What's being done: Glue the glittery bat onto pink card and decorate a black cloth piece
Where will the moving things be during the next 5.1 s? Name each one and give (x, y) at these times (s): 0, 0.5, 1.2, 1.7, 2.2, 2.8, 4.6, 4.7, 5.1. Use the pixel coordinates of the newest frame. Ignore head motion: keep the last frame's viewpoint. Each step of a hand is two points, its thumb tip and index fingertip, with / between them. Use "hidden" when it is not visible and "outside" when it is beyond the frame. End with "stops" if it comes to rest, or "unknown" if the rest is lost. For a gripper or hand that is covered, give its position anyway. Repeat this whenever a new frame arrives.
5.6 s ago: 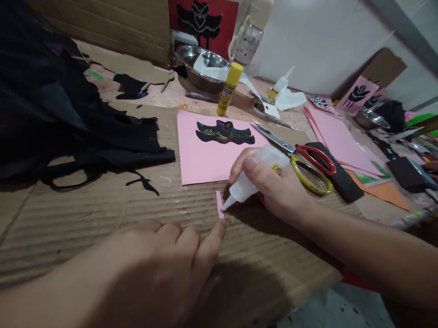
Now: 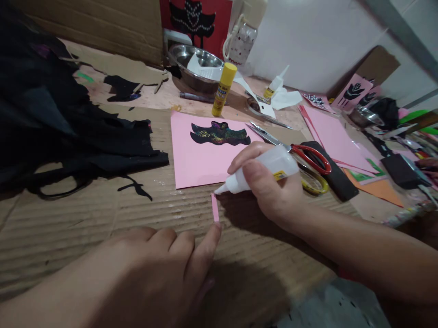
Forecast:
clear plastic glue bottle: (261, 170) (251, 170) (248, 166) (247, 166) (249, 165) (253, 174) (275, 200) (270, 192) (257, 198)
left hand: (186, 262)/(218, 232) (184, 260)/(220, 239) (180, 259)/(217, 237) (175, 264)/(219, 242) (178, 260)/(218, 235) (183, 258)/(221, 249) (169, 247)/(215, 214) (173, 240)/(215, 210) (172, 242)/(215, 209)
right hand: (237, 159)/(236, 181) (226, 158)/(235, 182) (226, 151)/(230, 176) (224, 151)/(231, 174) (223, 153)/(230, 175) (220, 171)/(232, 186) (229, 212)/(245, 216) (244, 190)/(243, 204) (206, 218)/(236, 211)

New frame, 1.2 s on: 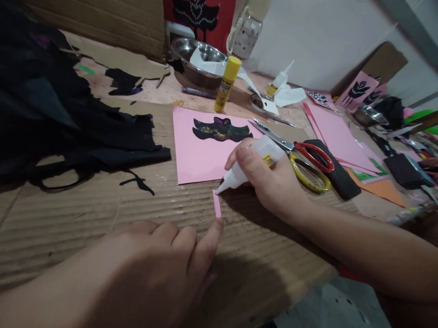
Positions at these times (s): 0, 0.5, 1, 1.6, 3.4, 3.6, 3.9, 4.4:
clear plastic glue bottle: (253, 161) (252, 161) (253, 160) (258, 168) (280, 195) (276, 187) (262, 193) (268, 189)
left hand: (181, 254)/(218, 233) (176, 258)/(220, 238) (179, 254)/(219, 231) (184, 253)/(222, 244) (171, 242)/(217, 210) (175, 235)/(217, 206) (174, 237)/(217, 205) (170, 237)/(219, 212)
right hand: (232, 144)/(233, 172) (229, 144)/(234, 170) (228, 146)/(233, 171) (225, 165)/(236, 182) (234, 206)/(248, 212) (251, 183)/(247, 200) (210, 211)/(239, 206) (215, 204)/(240, 204)

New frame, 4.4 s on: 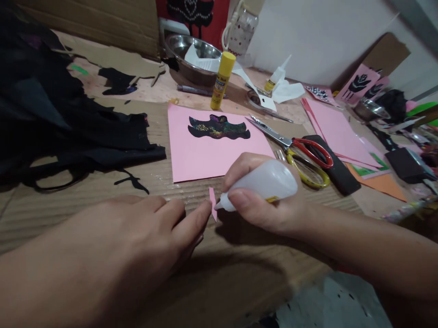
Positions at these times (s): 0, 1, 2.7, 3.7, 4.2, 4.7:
clear plastic glue bottle: (260, 185) (257, 185) (244, 174) (259, 198) (259, 197) (298, 98)
left hand: (166, 235)/(215, 209) (169, 234)/(215, 209) (163, 235)/(214, 204) (161, 241)/(221, 202) (160, 240)/(219, 201) (163, 243)/(210, 210)
right hand: (205, 201)/(233, 201) (198, 202)/(231, 200) (202, 166)/(230, 190) (207, 214)/(226, 213) (205, 219)/(230, 218) (280, 95)/(272, 81)

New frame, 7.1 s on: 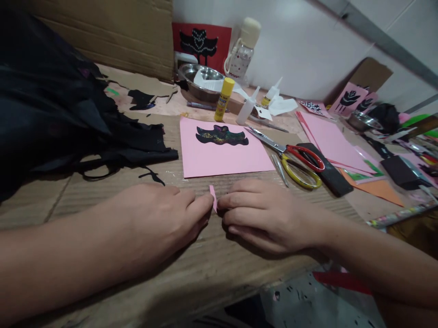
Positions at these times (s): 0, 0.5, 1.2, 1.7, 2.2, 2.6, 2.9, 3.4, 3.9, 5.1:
left hand: (195, 216)/(200, 217) (197, 202)/(193, 206) (189, 201)/(194, 208) unknown
right hand: (228, 229)/(227, 232) (231, 230)/(231, 233) (233, 232)/(233, 233) (229, 234)/(234, 233) (228, 238)/(232, 236) (229, 237)/(232, 236) (230, 236)/(230, 234) (229, 238)/(230, 236) (230, 240)/(232, 236) (228, 253)/(230, 238)

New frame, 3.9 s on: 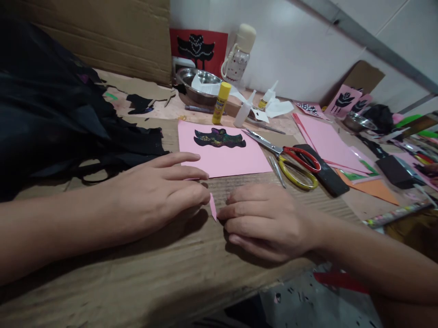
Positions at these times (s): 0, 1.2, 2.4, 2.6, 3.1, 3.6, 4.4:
left hand: (198, 197)/(200, 205) (197, 189)/(194, 198) (199, 190)/(207, 195) (197, 188)/(206, 196) (199, 190)/(202, 195) (195, 189)/(202, 196) (194, 187)/(202, 197)
right hand: (228, 242)/(230, 238) (226, 254)/(228, 240) (225, 247)/(234, 240) (227, 247)/(233, 242) (229, 250)/(231, 242) (228, 246)/(229, 240) (225, 219)/(214, 218)

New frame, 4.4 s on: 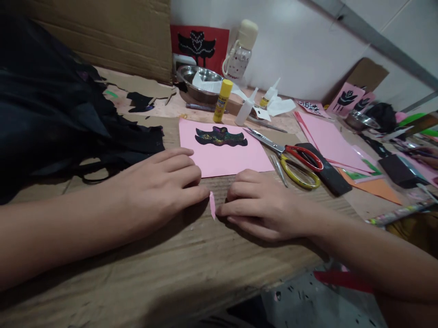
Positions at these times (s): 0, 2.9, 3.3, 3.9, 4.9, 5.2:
small black fabric scrap: hidden (207, 212) (204, 208) (206, 214) (136, 132) (111, 103)
left hand: (196, 187)/(204, 196) (194, 201)/(194, 212) (198, 198)/(194, 205) (197, 198)/(212, 218) unknown
right hand: (227, 218)/(216, 217) (224, 212)/(218, 215) (226, 210)/(222, 217) (225, 211)/(217, 217) (232, 202)/(217, 212) (235, 197)/(211, 210)

